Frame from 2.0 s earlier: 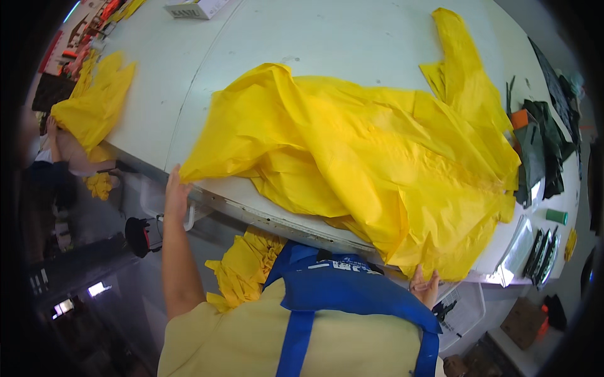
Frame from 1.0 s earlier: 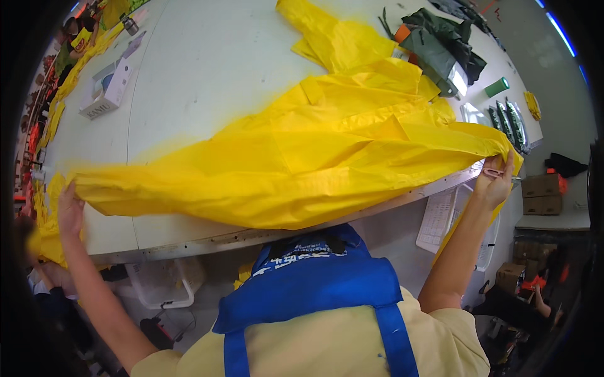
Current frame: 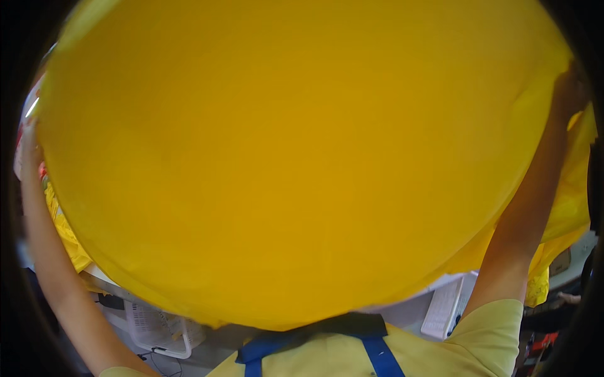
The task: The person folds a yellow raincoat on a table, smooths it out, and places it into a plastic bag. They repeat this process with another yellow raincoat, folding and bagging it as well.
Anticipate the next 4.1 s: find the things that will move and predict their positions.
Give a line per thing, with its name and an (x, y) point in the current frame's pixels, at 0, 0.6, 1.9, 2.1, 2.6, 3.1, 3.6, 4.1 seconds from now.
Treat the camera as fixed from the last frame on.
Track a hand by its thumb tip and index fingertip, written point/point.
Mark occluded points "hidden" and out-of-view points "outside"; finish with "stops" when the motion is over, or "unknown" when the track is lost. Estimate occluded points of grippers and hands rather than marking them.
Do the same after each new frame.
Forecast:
yellow raincoat: (302, 160) (285, 170) (256, 234) (262, 229) (296, 225) (351, 170) (391, 199) (352, 226)
left hand: (56, 114)/(56, 110) (179, 217)/(163, 206) (150, 316)/(143, 311) (215, 288)/(198, 275) (184, 267)/(172, 253) (318, 260)/(318, 235) (401, 245)/(438, 294) (365, 297)/(387, 278)

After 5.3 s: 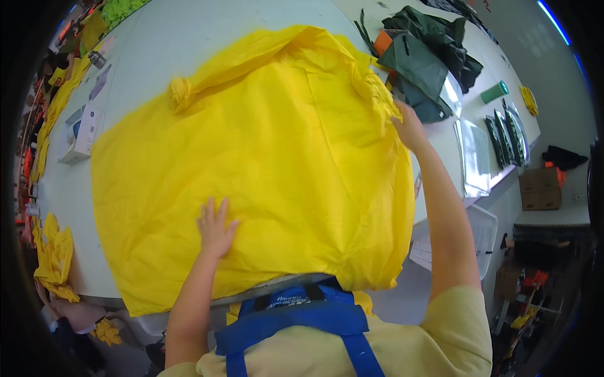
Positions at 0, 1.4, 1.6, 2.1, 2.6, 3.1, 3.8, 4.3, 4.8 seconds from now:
yellow raincoat: (260, 174) (175, 218) (235, 203) (218, 208) (264, 196) (244, 210) (217, 224) (214, 235) (186, 231)
left hand: (235, 226)/(224, 203) (135, 302)/(124, 305) (129, 310)/(117, 307) (198, 276)/(188, 255) (324, 259)/(342, 240) (328, 271)/(342, 243) (228, 239)/(212, 219) (232, 251)/(228, 237) (339, 286)/(344, 265)
right hand: (391, 119)/(397, 102) (354, 161)/(366, 145) unknown

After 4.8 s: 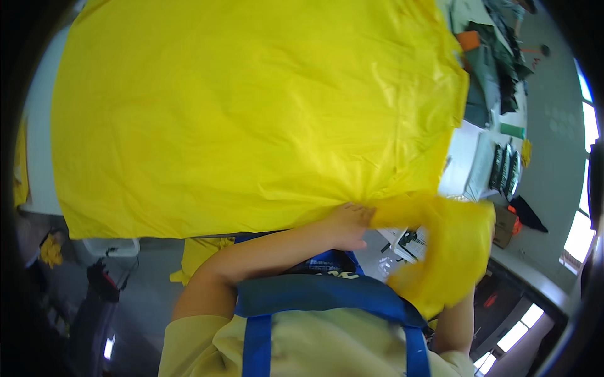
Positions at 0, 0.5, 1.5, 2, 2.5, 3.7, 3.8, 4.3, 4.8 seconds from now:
yellow raincoat: (264, 113) (313, 93) (222, 103) (207, 103) (191, 115) (210, 95) (226, 86) (277, 78) (279, 83)
left hand: (363, 241)/(372, 219) (222, 193)/(204, 171) (119, 181)/(124, 184) (116, 182)/(125, 181) (117, 205)/(110, 208) (119, 114)/(102, 99) (192, 119)/(181, 87) (313, 174)/(339, 160) (278, 189)/(281, 180)
right hand: (427, 198)/(418, 177) (449, 145)/(452, 126) (324, 170)/(322, 148) (332, 156)/(340, 128) (335, 158)/(343, 129) (383, 71)/(390, 62) (369, 65)/(378, 60) (438, 138)/(435, 139) (428, 131)/(428, 138)

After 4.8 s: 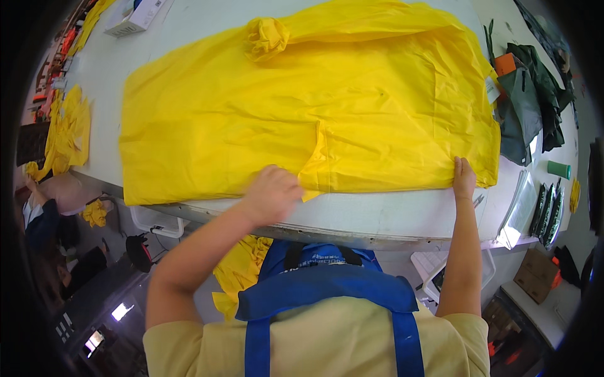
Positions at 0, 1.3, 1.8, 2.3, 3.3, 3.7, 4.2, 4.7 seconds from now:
yellow raincoat: (307, 113) (255, 126) (326, 106) (312, 111) (279, 97) (279, 103) (262, 79) (279, 96)
left hand: (294, 202)/(297, 196) (286, 89)/(262, 58) (250, 50)/(252, 46) (198, 120)/(198, 110) (218, 93)/(201, 88) (213, 86)/(212, 77) (177, 78)/(184, 65) (235, 83)/(241, 73)
right hand: (457, 159)/(459, 167) (376, 157)/(376, 131) (425, 91)/(438, 75) (452, 125)/(451, 113) (387, 20)/(387, 11) (380, 47)/(386, 32) unknown

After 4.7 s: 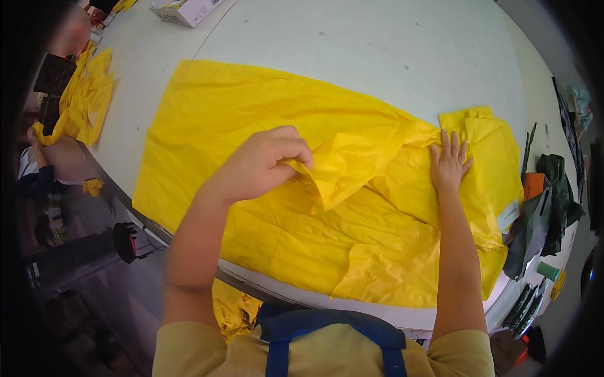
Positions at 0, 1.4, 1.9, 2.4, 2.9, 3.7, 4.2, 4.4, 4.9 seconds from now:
yellow raincoat: (326, 184) (358, 196) (337, 187) (323, 182) (285, 233) (369, 255) (368, 250) (357, 255) (305, 225)
left hand: (291, 173)/(301, 165) (231, 101)/(235, 105) (294, 105)/(295, 79) (279, 86)/(288, 72) (201, 219)/(199, 223) (274, 237)/(275, 212) (275, 236)/(274, 210) (283, 244)/(279, 216) (246, 263)/(229, 245)
right hand: (435, 148)/(446, 132) (475, 225)/(490, 210) (441, 163)/(447, 140) (463, 150)/(457, 134) (452, 302)/(452, 299) (487, 257)/(488, 249) (490, 263)/(497, 245) (493, 259)/(506, 243) (366, 281)/(375, 260)

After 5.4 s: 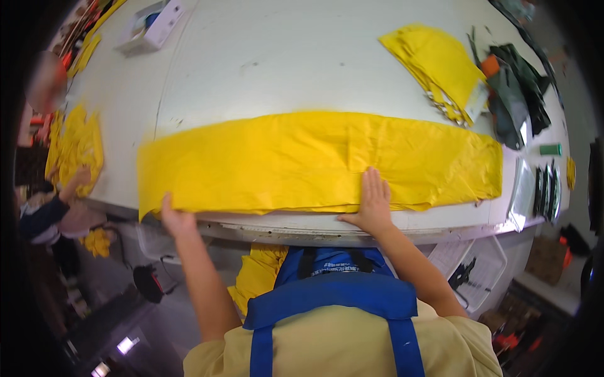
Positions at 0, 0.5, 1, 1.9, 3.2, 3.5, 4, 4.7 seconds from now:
yellow raincoat: (321, 162) (420, 151) (429, 162) (406, 172) (365, 162) (350, 160) (359, 164) (403, 160)
left hand: (166, 193)/(167, 184) (518, 138)/(514, 124) (400, 201)/(419, 182) (305, 142)/(294, 134) (286, 163)/(280, 135) (284, 159)/(277, 134) (280, 206)/(270, 177) (431, 120)/(420, 108)
right hand: (343, 216)/(365, 173) (305, 226)/(305, 205) (302, 226)/(298, 197) (463, 203)/(462, 199) (436, 150)/(449, 132) (418, 136)/(428, 118) (402, 147)/(410, 125) (447, 188)/(443, 182)

